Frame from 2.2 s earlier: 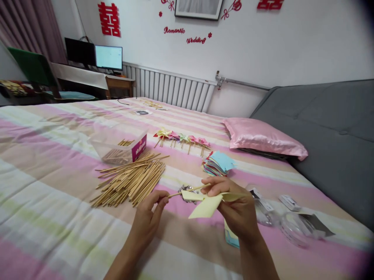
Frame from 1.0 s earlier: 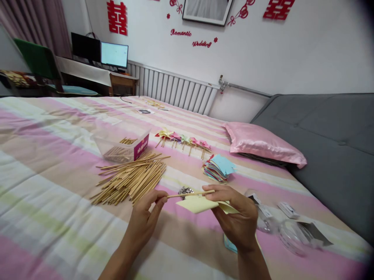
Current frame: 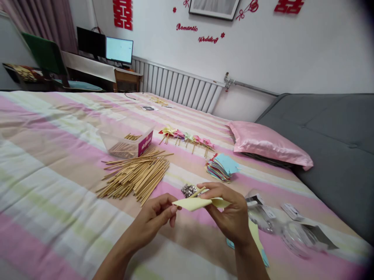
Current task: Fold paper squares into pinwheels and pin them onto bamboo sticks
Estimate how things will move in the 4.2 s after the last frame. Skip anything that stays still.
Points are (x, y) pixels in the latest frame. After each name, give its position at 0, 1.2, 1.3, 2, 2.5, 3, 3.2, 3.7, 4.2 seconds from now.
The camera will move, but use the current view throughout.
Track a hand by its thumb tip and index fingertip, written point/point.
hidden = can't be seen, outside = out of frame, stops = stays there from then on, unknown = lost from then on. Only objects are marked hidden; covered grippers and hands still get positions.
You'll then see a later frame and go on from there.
yellow paper pinwheel on a bamboo stick: (200, 203) (201, 208) (201, 208) (201, 209) (200, 212) (200, 210) (200, 208) (191, 181) (194, 183)
left hand: (179, 207)/(179, 214) (178, 209)/(179, 216) (178, 209)/(179, 216) (175, 208)/(177, 213) (174, 207)/(177, 215) (177, 211)/(178, 220) (179, 211)/(180, 220) (180, 199)/(182, 207) (183, 202)/(184, 209)
right hand: (202, 200)/(201, 199) (204, 203)/(204, 203) (204, 203)/(203, 202) (203, 205)/(203, 204) (204, 207)/(202, 206) (206, 204)/(208, 208) (205, 201)/(208, 202) (213, 181)/(216, 171) (211, 181)/(212, 181)

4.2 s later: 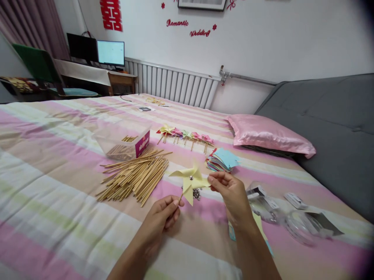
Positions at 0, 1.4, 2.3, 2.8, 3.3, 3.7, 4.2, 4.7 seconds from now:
yellow paper pinwheel on a bamboo stick: (191, 180) (192, 181) (195, 188) (193, 184) (194, 179) (197, 179) (198, 180) (183, 172)
left hand: (181, 200)/(182, 207) (180, 201)/(184, 206) (181, 206)/(184, 210) (182, 203)/(184, 206) (187, 204)/(185, 207) (193, 210)/(189, 216) (194, 212)/(190, 218) (181, 198)/(183, 199)
right hand: (208, 176)/(210, 176) (202, 186)/(203, 183) (204, 186)/(201, 179) (199, 186)/(201, 176) (203, 187)/(196, 175) (207, 188)/(203, 176) (207, 185)/(205, 181) (201, 185)/(205, 172)

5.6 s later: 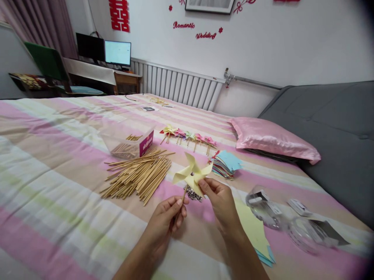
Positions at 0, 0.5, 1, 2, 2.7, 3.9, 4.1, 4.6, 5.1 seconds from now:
yellow paper pinwheel on a bamboo stick: (192, 175) (186, 171) (188, 172) (184, 168) (194, 174) (202, 178) (203, 179) (210, 177) (190, 166)
left hand: (185, 199)/(188, 203) (181, 195)/(184, 200) (179, 195)/(180, 199) (179, 193)/(183, 198) (189, 199)/(192, 207) (195, 205)/(197, 213) (195, 205)/(198, 213) (202, 214)/(201, 215) (191, 202)/(189, 204)
right hand: (199, 180)/(196, 184) (196, 181)/(193, 188) (204, 180)/(206, 179) (194, 182)/(194, 184) (194, 181)/(195, 188) (200, 178)/(200, 182) (202, 179)/(202, 178) (206, 177)/(208, 177) (193, 183)/(193, 188)

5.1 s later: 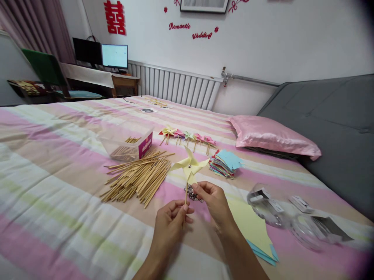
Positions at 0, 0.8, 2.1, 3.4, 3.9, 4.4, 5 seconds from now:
yellow paper pinwheel on a bamboo stick: (189, 167) (184, 165) (175, 147) (175, 133) (177, 132) stops
left hand: (192, 203)/(190, 205) (188, 201)/(186, 204) (167, 200)/(169, 199) unknown
right hand: (193, 184)/(193, 189) (205, 175)/(208, 174) (173, 191)/(178, 192) (176, 145)/(180, 145) unknown

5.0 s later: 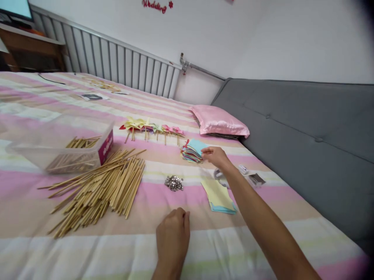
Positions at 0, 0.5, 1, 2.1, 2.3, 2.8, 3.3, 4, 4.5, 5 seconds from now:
thin stack of yellow and blue paper squares: (218, 195) (220, 194) (208, 166) (204, 171) (203, 176) stops
yellow paper square with diagonal slits: (217, 192) (220, 192) (208, 164) (202, 168) (203, 168) (203, 167) (169, 203) (189, 214) stops
left hand: (185, 213)/(186, 221) (186, 210)/(187, 218) (185, 197)/(184, 201) (184, 199)/(181, 205) (185, 200)/(181, 207) (166, 190)/(173, 190) (147, 189)/(165, 182) (187, 206)/(179, 189) (197, 218)/(182, 201) (197, 217)/(183, 201)
right hand: (202, 156)/(202, 153) (225, 199)/(229, 200) (213, 172)/(210, 167) (201, 177)/(199, 171) (203, 174)/(199, 172) (203, 172)/(196, 170) (185, 204)/(179, 177) (194, 201)/(190, 191) (183, 198)/(174, 199) (180, 189)/(172, 186)

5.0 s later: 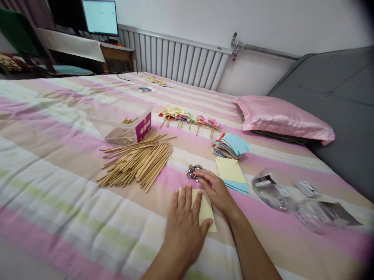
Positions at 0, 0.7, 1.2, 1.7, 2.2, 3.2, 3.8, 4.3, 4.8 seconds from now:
yellow paper square with diagonal slits: (199, 210) (199, 210) (199, 210) (199, 210) (195, 205) (188, 189) (186, 185) (193, 194) (193, 195)
left hand: (213, 217)/(201, 193) (212, 218)/(193, 191) (206, 207)/(189, 180) (232, 240)/(216, 204) unknown
right hand: (200, 179)/(192, 174) (195, 189)/(200, 197) (209, 187)/(213, 195) (207, 191)/(212, 198) (200, 192)/(203, 191) (210, 175)/(210, 161) (196, 198)/(192, 197) (203, 198)/(206, 201) (200, 194)/(206, 198)

